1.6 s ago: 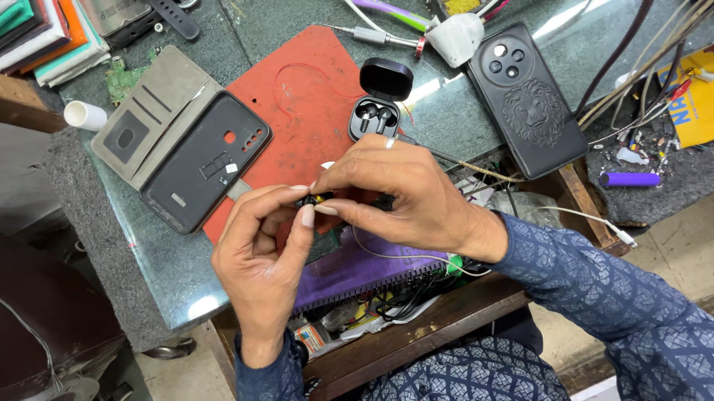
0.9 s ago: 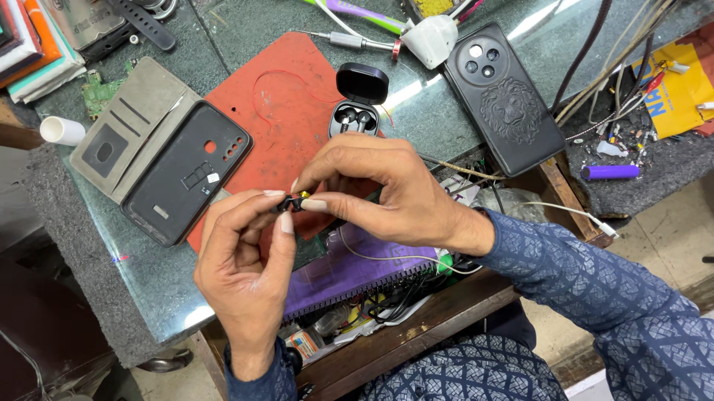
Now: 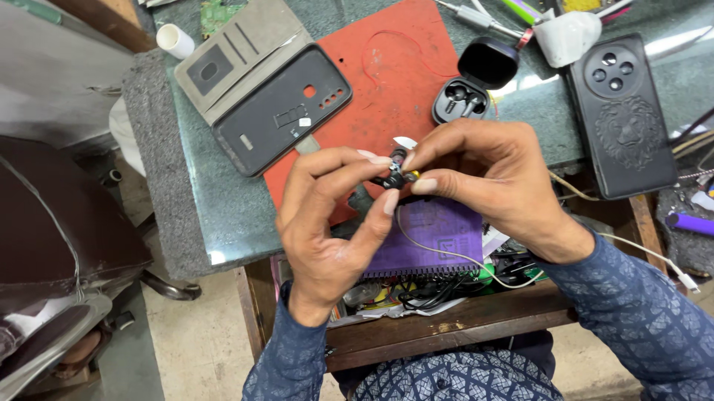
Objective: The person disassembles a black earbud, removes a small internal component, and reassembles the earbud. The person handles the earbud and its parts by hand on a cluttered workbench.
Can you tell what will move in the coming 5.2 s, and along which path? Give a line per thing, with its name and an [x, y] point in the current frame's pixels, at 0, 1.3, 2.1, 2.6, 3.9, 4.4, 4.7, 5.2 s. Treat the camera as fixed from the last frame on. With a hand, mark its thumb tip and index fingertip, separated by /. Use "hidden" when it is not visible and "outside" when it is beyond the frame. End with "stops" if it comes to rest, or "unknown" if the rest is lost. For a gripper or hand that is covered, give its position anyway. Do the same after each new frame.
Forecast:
black earbud: [396, 175] [401, 183] [404, 143] [395, 146] [400, 163] [395, 171] [394, 161] [396, 163]
strip of yellow tape: [414, 175] [420, 191] [403, 176] [393, 166] [408, 183] [407, 187] [405, 177] [400, 175]
left hand: [395, 194]/[376, 166] [411, 197]/[397, 188] [394, 175]/[389, 160] [389, 173]/[379, 166] [405, 190]/[386, 185] [402, 192]/[383, 187] [398, 188]/[379, 181] [403, 190]/[382, 186]
right hand: [424, 183]/[417, 164] [425, 189]/[421, 179] [412, 165]/[413, 151] [408, 173]/[404, 152] [421, 184]/[423, 172] [417, 189]/[422, 177] [420, 182]/[422, 159] [420, 183]/[425, 163]

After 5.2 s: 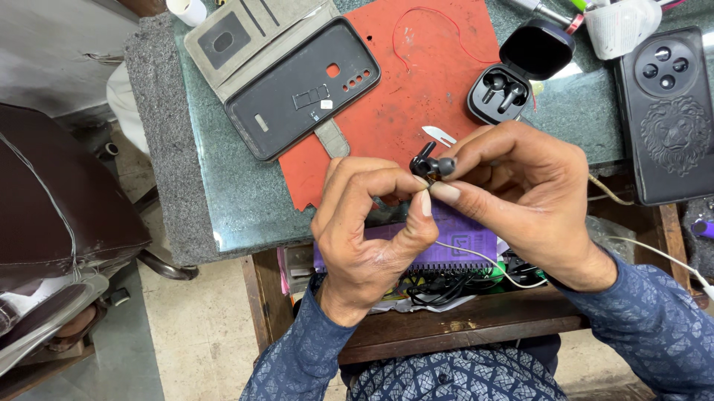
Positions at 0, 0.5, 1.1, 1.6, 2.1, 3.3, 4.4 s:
black earbud: [428, 165] [437, 169] [441, 134] [429, 134] [423, 150] [433, 175] [437, 181]
strip of yellow tape: [432, 178] [437, 181] [448, 143] [436, 144] hidden [453, 171] [453, 184]
left hand: [436, 196]/[413, 189] [430, 201]/[414, 195] [251, 221]/[241, 216] [252, 265]/[248, 231] [388, 224]/[355, 149] [447, 189]/[429, 146] [419, 175]/[427, 114]
right hand: [450, 187]/[458, 167] [458, 186]/[504, 157] [461, 152]/[486, 134] [448, 151]/[466, 133] [451, 151]/[445, 135] [467, 176]/[467, 152] [459, 182]/[472, 168]

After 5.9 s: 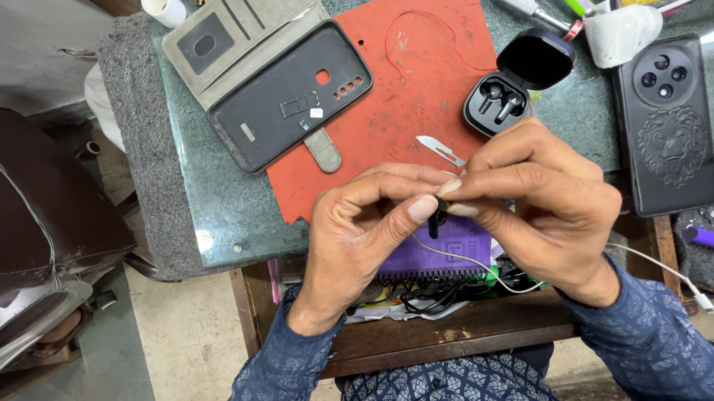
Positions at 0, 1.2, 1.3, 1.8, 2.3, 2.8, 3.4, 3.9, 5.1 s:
black earbud: [436, 214] [439, 217] [440, 217] [443, 180] [447, 166] [444, 169] [427, 185] [429, 182] [411, 166]
steel scalpel blade: [441, 149] [441, 149] [441, 149] [441, 149] [441, 149] [441, 149] [441, 149] [429, 146] [431, 167]
strip of yellow tape: [443, 204] [440, 196] [441, 198] [426, 181] [431, 170] [423, 175] [412, 173] [419, 175] [408, 169]
left hand: [427, 205]/[439, 194] [424, 201]/[432, 170] [425, 201]/[438, 168] [416, 196]/[417, 172] [420, 200]/[407, 149] [423, 195]/[418, 163] [408, 190]/[408, 157] [414, 190]/[408, 176] [408, 175]/[386, 174]
right hand: [449, 207]/[457, 184] [452, 199]/[457, 179] [455, 197]/[459, 180] [449, 200]/[467, 161] [459, 185]/[481, 156] [445, 182]/[460, 177] [457, 146]/[466, 134] [442, 160]/[446, 142] [440, 176]/[444, 163]

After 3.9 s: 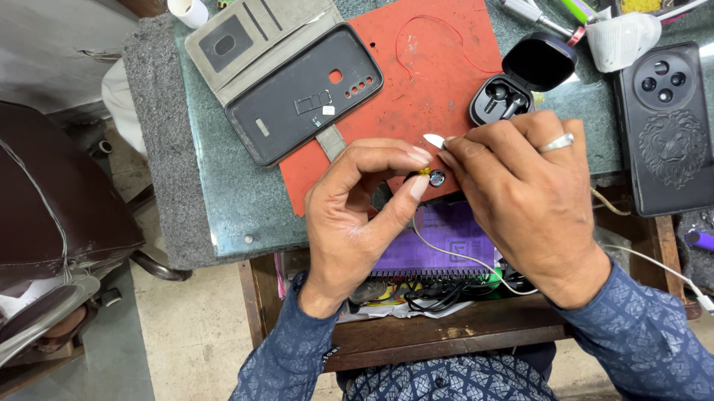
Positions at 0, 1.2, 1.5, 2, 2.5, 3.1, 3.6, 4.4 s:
black earbud: [435, 177] [417, 162] [418, 162] [413, 160] [416, 162] [422, 169] stops
steel scalpel blade: [436, 140] [437, 161] [434, 163] [450, 165] [444, 161] [460, 171] [462, 173] [457, 177]
left hand: [420, 186]/[415, 171] [415, 171]/[394, 168] [416, 173]/[395, 169] [414, 169]/[397, 168] [418, 172]/[404, 171] [431, 186]/[417, 189] unknown
right hand: [447, 158]/[451, 140] [445, 173]/[450, 160] [452, 179]/[450, 167] [459, 170]/[463, 157] [460, 162]/[469, 148] [461, 176]/[474, 167] [459, 178]/[469, 169] [453, 181]/[459, 173]

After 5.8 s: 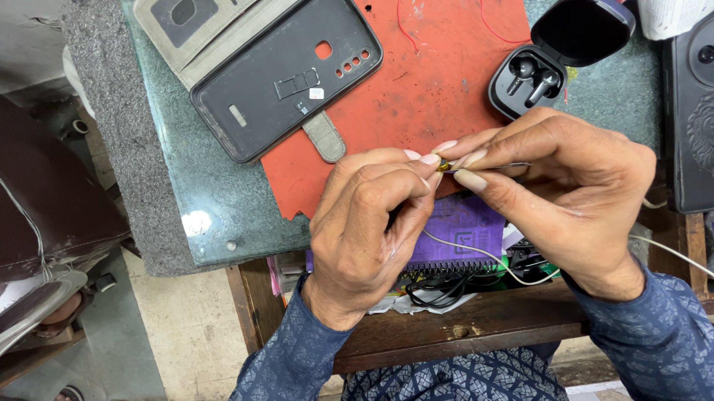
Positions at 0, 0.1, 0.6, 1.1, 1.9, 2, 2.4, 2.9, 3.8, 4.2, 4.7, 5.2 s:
black earbud: [441, 164] [441, 164] [442, 163] [442, 164] [435, 158] [433, 158] [446, 165] [449, 146] [446, 153] [429, 163] [434, 161] [437, 174]
steel scalpel blade: [483, 167] [484, 167] [491, 163] [490, 165] [470, 161] [467, 160] [455, 157] stops
strip of yellow tape: [443, 167] [443, 166] [442, 167] [443, 167] [429, 158] [425, 154] [446, 166] [449, 159] [440, 164] [434, 164] [439, 170] [443, 168]
left hand: [440, 173]/[416, 179] [438, 173]/[414, 179] [440, 171]/[410, 177] [440, 173]/[411, 179] [420, 169]/[375, 150] [415, 165]/[367, 146] [426, 171]/[391, 148] [430, 170]/[407, 150] [426, 168]/[388, 162] [420, 171]/[368, 171] [428, 176]/[379, 171] [422, 174]/[369, 175]
right hand: [473, 165]/[478, 153] [475, 166]/[482, 154] [478, 163]/[485, 153] [477, 167]/[484, 158] [477, 129]/[479, 119] [464, 138]/[460, 120] [448, 169]/[467, 149] [457, 160]/[467, 154] [460, 175]/[456, 165] [456, 168]/[454, 152] [459, 175]/[453, 156] [458, 165]/[466, 157]

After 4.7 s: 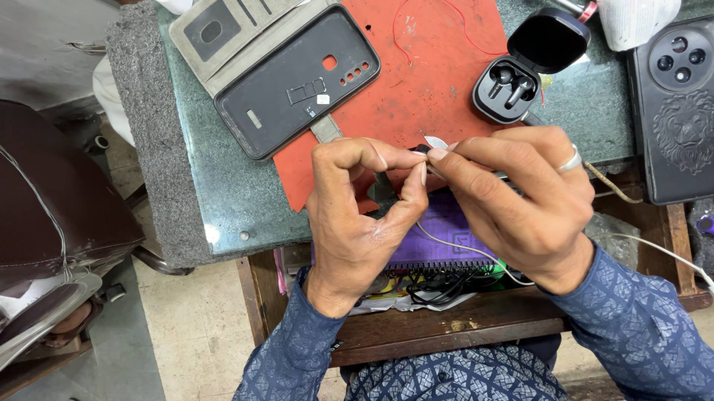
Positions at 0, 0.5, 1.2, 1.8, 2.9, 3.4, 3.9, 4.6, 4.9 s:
black earbud: [424, 156] [427, 167] [434, 183] [452, 181] [469, 182] [475, 188] [473, 185] [472, 162] [463, 157]
strip of yellow tape: [428, 164] [432, 161] [429, 170] [424, 171] [426, 181] [430, 179] [431, 178] [230, 165] [160, 161]
left hand: [420, 170]/[375, 164] [415, 168]/[367, 168] [415, 168]/[365, 176] [416, 171]/[369, 189] [428, 190]/[376, 231] [423, 186]/[368, 227] [423, 189]/[368, 234] [348, 151]/[301, 153] [153, 158]/[110, 150]
right hand: [447, 169]/[439, 149] [445, 160]/[451, 150] [456, 178]/[455, 163] [439, 182]/[449, 162] [442, 194]/[440, 175] [448, 187]/[451, 169] [444, 182]/[451, 166] [448, 150]/[457, 143] [442, 146]/[453, 147]

